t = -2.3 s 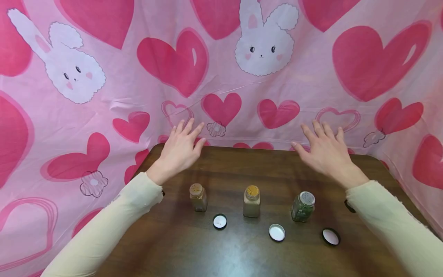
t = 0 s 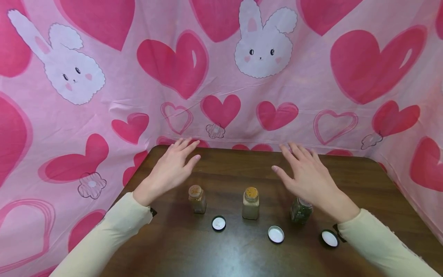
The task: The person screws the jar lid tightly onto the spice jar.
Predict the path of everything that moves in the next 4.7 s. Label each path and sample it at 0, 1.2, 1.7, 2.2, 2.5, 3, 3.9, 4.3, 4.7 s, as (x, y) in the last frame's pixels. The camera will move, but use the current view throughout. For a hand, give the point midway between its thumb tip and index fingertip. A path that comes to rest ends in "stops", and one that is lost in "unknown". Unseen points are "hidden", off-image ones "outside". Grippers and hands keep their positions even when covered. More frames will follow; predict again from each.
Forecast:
left hand: (198, 151) (200, 161) (200, 173) (199, 180) (198, 185) (197, 191) (193, 199) (194, 203) (194, 205)
right hand: (278, 159) (269, 173) (265, 178) (260, 181) (255, 182) (248, 185) (232, 197) (225, 207) (223, 216)

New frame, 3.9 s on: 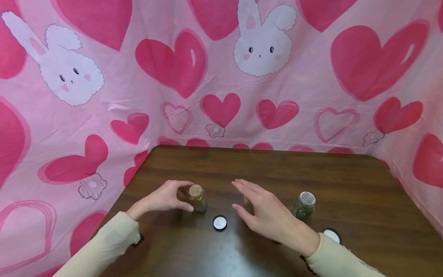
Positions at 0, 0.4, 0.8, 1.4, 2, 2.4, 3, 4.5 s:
left hand: (193, 199) (194, 203) (194, 205) stops
right hand: (232, 197) (225, 207) (223, 216) (221, 219) (220, 220) (219, 222) stops

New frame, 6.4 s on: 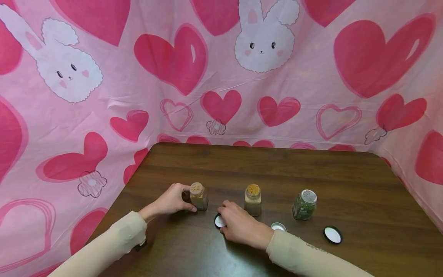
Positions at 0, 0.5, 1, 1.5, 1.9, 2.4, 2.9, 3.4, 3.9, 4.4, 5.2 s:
small black jar lid with white liner: (220, 221) (221, 221) (221, 219) (221, 216) (220, 211) (219, 209) (218, 206) (217, 203) (215, 201) (213, 198) (209, 194)
right hand: (220, 226) (220, 226) (220, 223) (219, 219) (218, 216) (217, 211) (217, 208) (215, 206) (212, 203) (210, 200) (205, 197)

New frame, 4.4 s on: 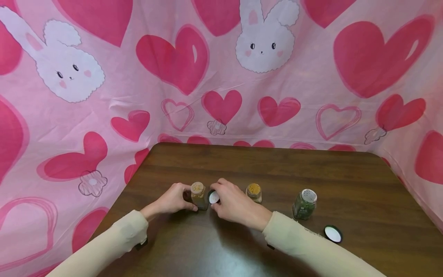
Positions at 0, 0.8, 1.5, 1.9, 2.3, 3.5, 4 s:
small black jar lid with white liner: (214, 197) (209, 193) (208, 193) (207, 191) (205, 190) (198, 187) (196, 187)
right hand: (210, 199) (206, 196) (205, 196) (203, 194) (200, 190) (193, 187) (191, 189)

